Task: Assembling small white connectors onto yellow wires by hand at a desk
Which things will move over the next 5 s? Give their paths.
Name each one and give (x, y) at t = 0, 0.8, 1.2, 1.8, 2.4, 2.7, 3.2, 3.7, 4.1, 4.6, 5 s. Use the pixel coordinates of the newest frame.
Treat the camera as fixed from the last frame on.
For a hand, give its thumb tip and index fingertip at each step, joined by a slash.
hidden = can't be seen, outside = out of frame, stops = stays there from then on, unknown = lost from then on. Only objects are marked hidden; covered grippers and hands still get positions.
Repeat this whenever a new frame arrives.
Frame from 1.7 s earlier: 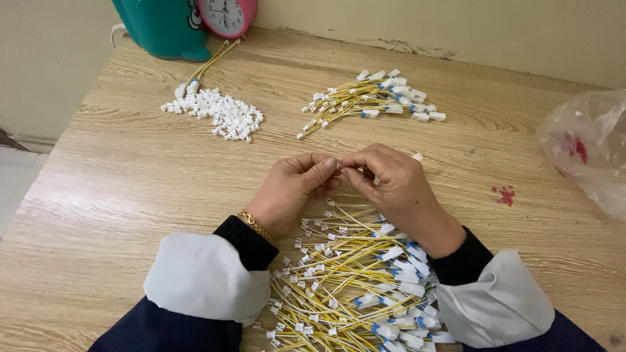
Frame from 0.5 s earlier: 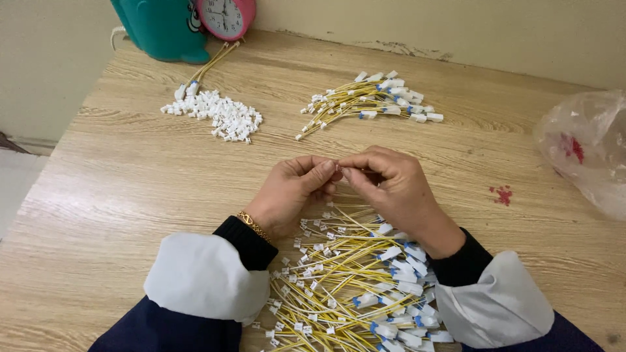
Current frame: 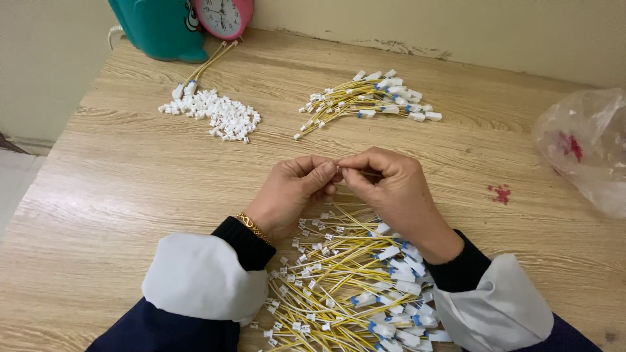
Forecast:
yellow wire with white connectors: (368, 173) (365, 173) (365, 171) (367, 172) (368, 170) (369, 173) (367, 176) (374, 196) stops
yellow wire with white connectors: (333, 117) (333, 117) (333, 117) (333, 117) (333, 117) (333, 117) (333, 117) (333, 117) (334, 117) (350, 125) (375, 160)
left hand: (332, 164)/(339, 168) (329, 162)/(337, 171) (331, 162)/(337, 172) (334, 165)/(337, 172) (332, 163)/(339, 169) (333, 169)/(340, 174) (334, 168)/(339, 173) (343, 193)/(345, 188) (338, 181)/(341, 188) (327, 157)/(326, 145) (321, 157)/(321, 143)
right hand: (346, 172)/(338, 162) (341, 173)/(337, 160) (344, 170)/(339, 161) (343, 173)/(339, 166) (349, 172)/(341, 162) (348, 173)/(343, 163) (347, 173)/(341, 165) (384, 171)/(377, 167) (366, 121)/(363, 111) (393, 139)/(392, 128) (418, 157)/(413, 155)

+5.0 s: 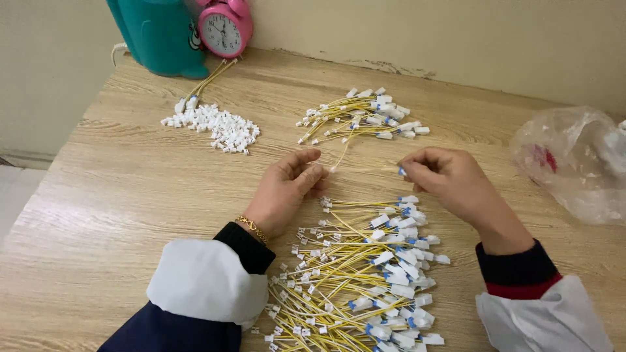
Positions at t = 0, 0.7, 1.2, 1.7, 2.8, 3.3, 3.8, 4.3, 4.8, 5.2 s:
yellow wire with white connectors: (370, 170) (388, 177) (389, 178) (383, 173) (366, 183) (366, 188) (366, 190) (366, 190) (368, 192) (372, 190)
tiny red plastic insert: hidden hidden hidden hidden hidden hidden hidden hidden (476, 200) (438, 187)
left hand: (319, 167)/(317, 155) (326, 175)/(332, 166) (328, 177)/(338, 168) (327, 173)/(339, 170) (325, 188)/(330, 181) (325, 186)/(330, 181) (327, 186)/(331, 182) (327, 187)/(331, 183) (328, 188)/(333, 185) (334, 188)/(336, 182)
right hand: (409, 168)/(405, 166) (437, 165)/(432, 173) (446, 169)/(440, 171) (433, 191)/(435, 184) (495, 207)/(491, 201) (484, 203)/(478, 197) (479, 212)/(475, 207) (480, 213)/(479, 208) (475, 207)/(480, 205) (445, 183)/(438, 191)

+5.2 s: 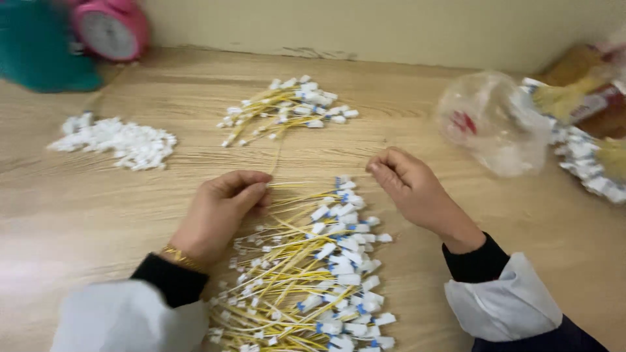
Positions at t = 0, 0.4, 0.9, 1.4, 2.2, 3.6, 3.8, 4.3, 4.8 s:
tiny red plastic insert: (369, 168) (274, 172) hidden hidden hidden hidden hidden hidden hidden
left hand: (267, 188)/(270, 181) (271, 187)/(274, 179) (270, 180)/(273, 177) (268, 182)/(272, 181) (267, 180)/(270, 178) (262, 176)/(261, 165) (263, 177)/(261, 164) (262, 175)/(269, 186) (263, 178)/(267, 187)
right hand: (374, 164)/(370, 171) (276, 165)/(279, 172) (272, 171)/(273, 171) (271, 171)/(269, 174) (269, 179)/(265, 173) (272, 180)/(269, 176) (273, 180)/(269, 176) (270, 180)/(266, 178) (269, 182)/(266, 181)

